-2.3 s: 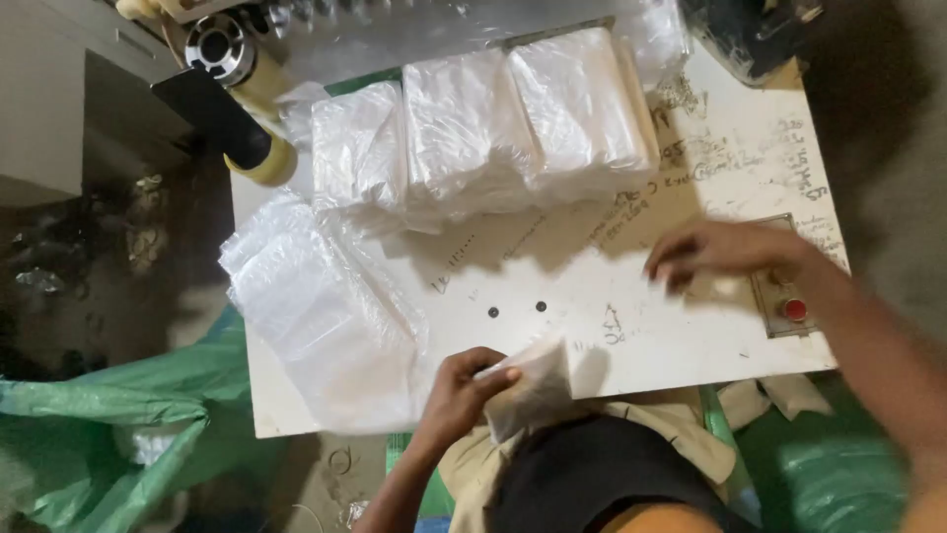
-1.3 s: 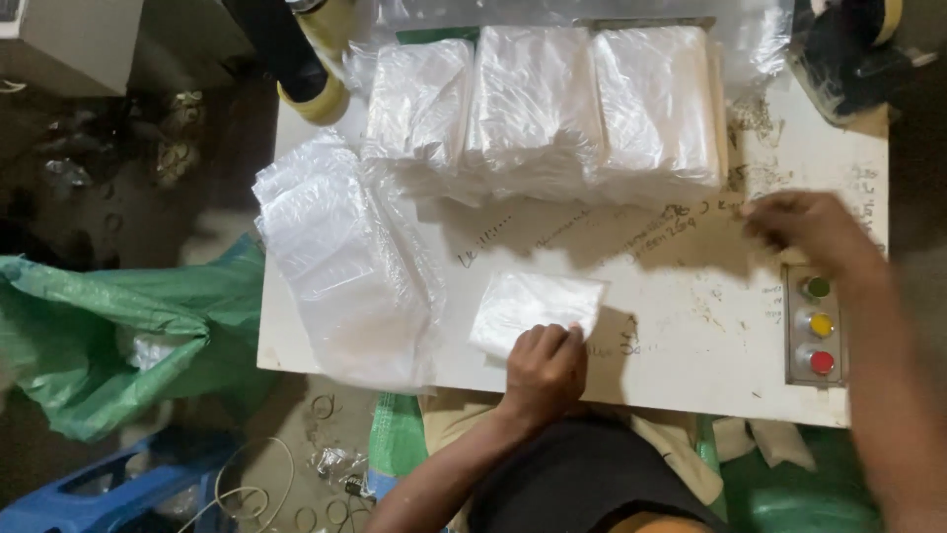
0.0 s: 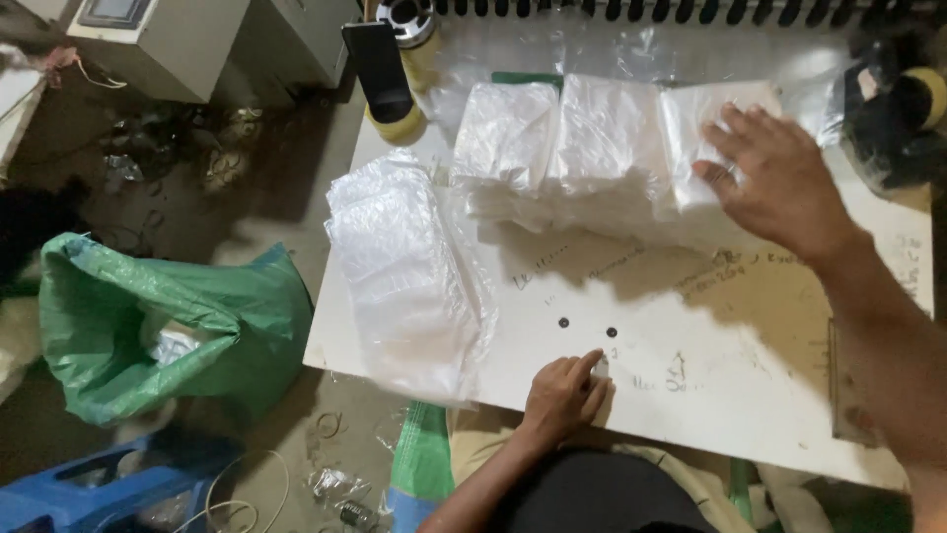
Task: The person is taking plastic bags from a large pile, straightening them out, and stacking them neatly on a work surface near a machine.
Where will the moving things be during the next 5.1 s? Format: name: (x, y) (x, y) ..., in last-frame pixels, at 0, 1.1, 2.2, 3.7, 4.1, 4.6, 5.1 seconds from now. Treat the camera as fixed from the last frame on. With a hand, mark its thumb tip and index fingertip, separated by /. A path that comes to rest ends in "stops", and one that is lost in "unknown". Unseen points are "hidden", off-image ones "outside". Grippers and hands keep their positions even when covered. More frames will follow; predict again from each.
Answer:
wrapped packet of folded plastic bags: (721, 141) (741, 157) stops
bundle of clear plastic bags: hidden hidden (475, 305) (619, 327) (622, 327) (610, 366) (686, 367)
bundle of clear plastic bags: hidden (817, 105) (825, 301) stops
left hand: (605, 380)/(600, 354) (435, 34)/(470, 51) (474, 328)/(463, 293) (585, 335)/(576, 330) (590, 342)/(551, 326) (475, 328)/(457, 321) (538, 334)/(538, 307)
right hand: (697, 165)/(705, 119) (810, 60)/(839, 95) (730, 381)/(754, 280) (633, 415)/(671, 334) (629, 351)/(626, 335) (616, 392)/(605, 350) (712, 412)/(695, 344)

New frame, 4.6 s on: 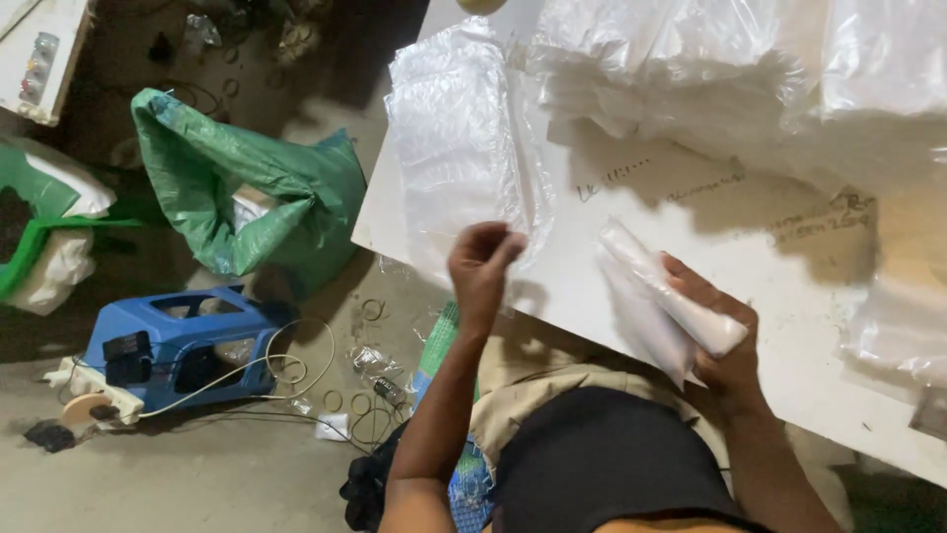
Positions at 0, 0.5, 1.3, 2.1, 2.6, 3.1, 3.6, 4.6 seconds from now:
bundle of clear plastic bags: (666, 299) (754, 319) (795, 327) (731, 319) (739, 258) (679, 230) (662, 259) (652, 252)
clear plastic wrapper bag: hidden (535, 232) (683, 291) (673, 236) (739, 242) (699, 255) (684, 262) (707, 261)
left hand: (524, 236)/(506, 225) (591, 250)/(599, 223) (662, 258)/(663, 262) (664, 271)/(683, 254) (735, 300)/(740, 297) (755, 398)/(754, 397) (663, 253)/(664, 201) (609, 240)/(605, 206)
right hand: (666, 327)/(664, 282) (770, 371)/(772, 298) (817, 402)/(806, 301) (723, 317)/(723, 294) (734, 292)/(758, 299) (717, 229)/(693, 231) (727, 241)/(696, 239) outside

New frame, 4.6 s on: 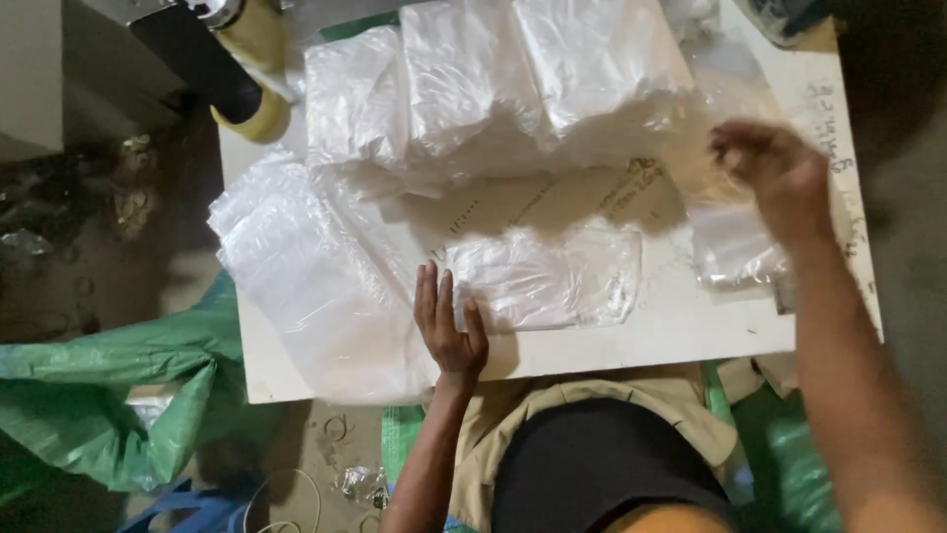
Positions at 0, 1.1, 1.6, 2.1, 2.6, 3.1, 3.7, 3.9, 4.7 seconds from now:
bundle of clear plastic bags: (521, 277) (521, 277) (521, 277) (521, 277) (521, 277) (521, 277) (523, 283) (541, 308) (751, 241)
bundle of clear plastic bags: (732, 192) (699, 456) (614, 448) (568, 397) (516, 284) (520, 277) hidden hidden hidden
clear plastic wrapper bag: (545, 277) (545, 277) (545, 277) (545, 277) (545, 277) (545, 277) (505, 298) (519, 324) hidden
left hand: (467, 300)/(447, 274) (663, 389)/(653, 377) (555, 434)/(579, 445) (462, 355)/(556, 364) (492, 294)/(456, 267) (523, 274)/(511, 231) (493, 273)/(437, 240) (507, 316)/(480, 283) (508, 286)/(529, 287)
right hand: (722, 160)/(712, 143) (748, 417)/(723, 397) (639, 460)/(570, 437) (586, 402)/(593, 358) (537, 308)/(542, 287) (491, 290)/(482, 248) (533, 280)/(536, 255) (536, 320)/(545, 284) (744, 260)/(765, 242)

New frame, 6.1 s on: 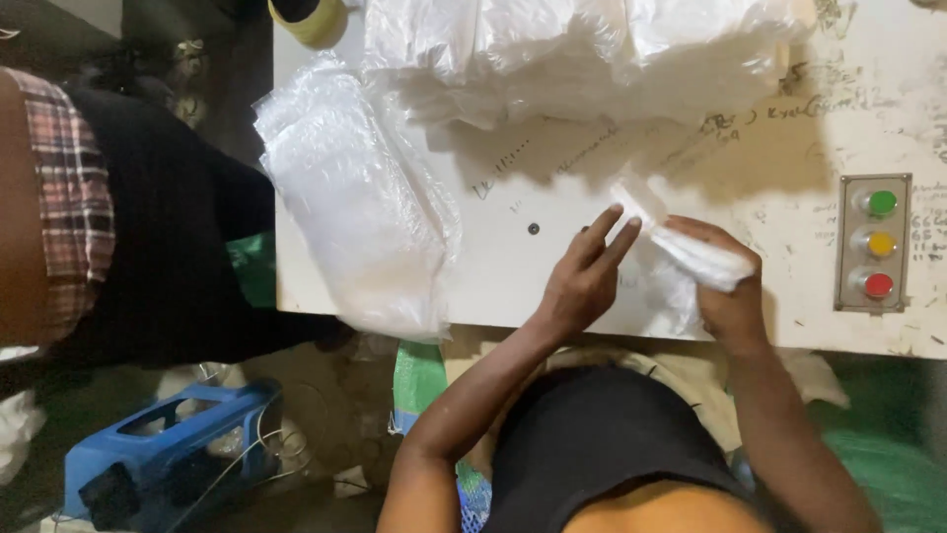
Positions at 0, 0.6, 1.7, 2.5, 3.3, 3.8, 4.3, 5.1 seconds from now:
bundle of clear plastic bags: (688, 259) (622, 193) (600, 243) (593, 304) (568, 325) (502, 237) (536, 236) (576, 268)
clear plastic wrapper bag: (647, 222) (620, 197) (644, 244) (595, 299) (566, 326) (501, 239) (536, 238) (577, 267)
left hand: (601, 249)/(630, 224) (661, 304)/(665, 300) (575, 257)/(571, 210) (601, 261)/(591, 240) (571, 296)/(565, 288) (521, 261)/(513, 246) (569, 259)/(567, 247) (579, 330)/(556, 296)
right hand: (672, 267)/(662, 235) (659, 238)/(659, 239) (532, 276)/(551, 191) (618, 243)/(617, 235) (633, 288)/(636, 296) outside unknown

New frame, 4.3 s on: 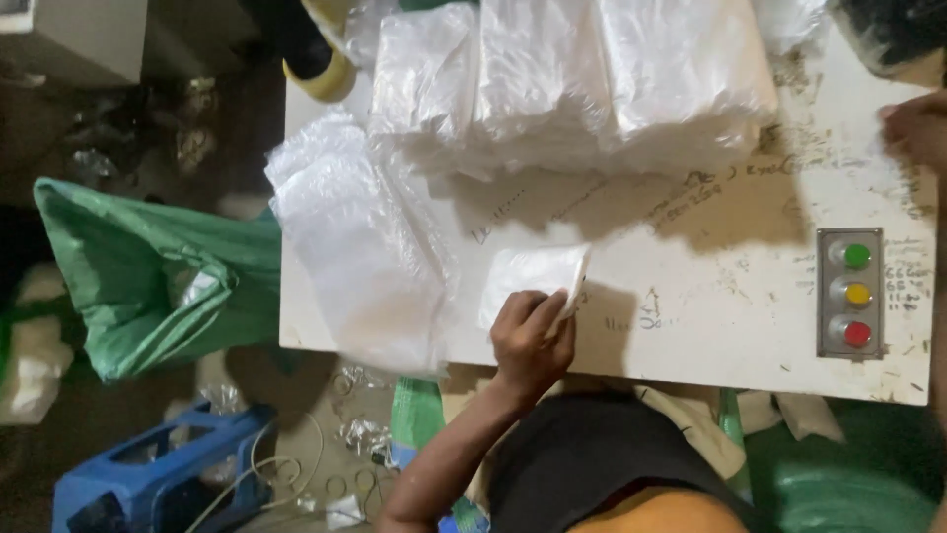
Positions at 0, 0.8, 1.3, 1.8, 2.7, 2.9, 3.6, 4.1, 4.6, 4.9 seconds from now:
bundle of clear plastic bags: (533, 286) (576, 312) (387, 146) (437, 63) (430, 86) stops
clear plastic wrapper bag: (533, 286) (572, 314) (377, 150) (432, 60) (431, 67) (431, 67) (431, 67) (431, 67) hidden hidden
bundle of clear plastic bags: hidden hidden hidden hidden hidden hidden (310, 15) (425, 327) (610, 305) (624, 208)
bundle of clear plastic bags: hidden hidden hidden hidden hidden hidden outside (811, 195) stops
left hand: (564, 307)/(562, 297) (573, 381)/(551, 345) (374, 149)/(343, 127) (375, 17)/(368, 11) (317, 38)/(377, 82) outside/(396, 19) (289, 69)/(297, 64) (420, 332)/(415, 293) (484, 263)/(540, 283) (594, 249)/(579, 232)

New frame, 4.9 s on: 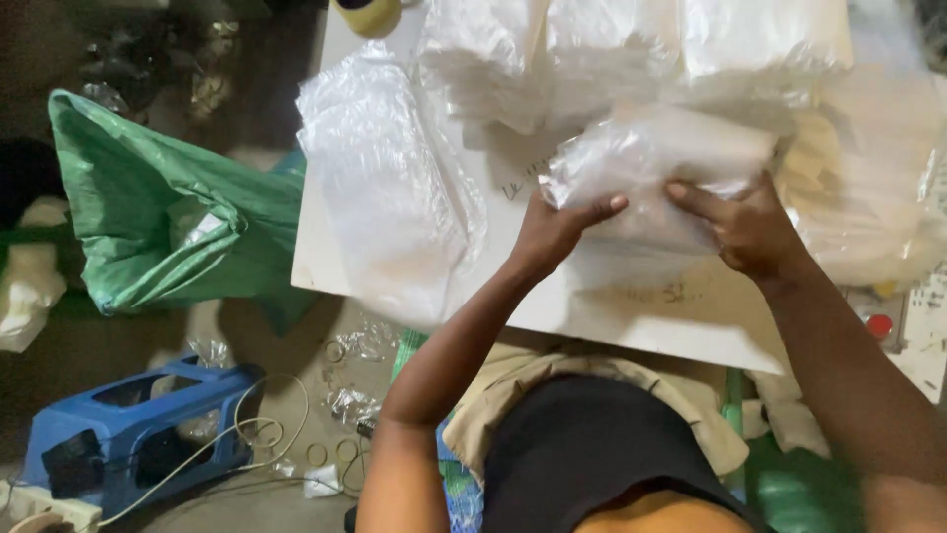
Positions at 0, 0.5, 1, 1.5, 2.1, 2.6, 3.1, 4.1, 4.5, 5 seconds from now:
bundle of clear plastic bags: (663, 175) (613, 244) (614, 223) (602, 256) (692, 271) (676, 284) (699, 276) (752, 240) (674, 305) (668, 258)
clear plastic wrapper bag: hidden hidden hidden hidden (499, 224) (619, 266) (592, 251) (662, 261) (617, 282) (618, 219)
left hand: (631, 209)/(615, 195) (574, 271)/(567, 267) (562, 231)/(522, 220) (492, 249)/(473, 221) (520, 237)/(524, 238) (582, 269)/(579, 239) (552, 240)/(553, 233) (564, 233)/(559, 218) (589, 252)/(581, 259) (592, 246)/(614, 218)
right hand: (664, 201)/(675, 171) (643, 301)/(678, 286) (604, 250)/(606, 235) (599, 265)/(604, 242) (688, 288)/(690, 252) (703, 335)/(674, 277) (743, 330)/(700, 263) (717, 300)/(708, 243) (728, 299)/(688, 290) (652, 262)/(653, 229)

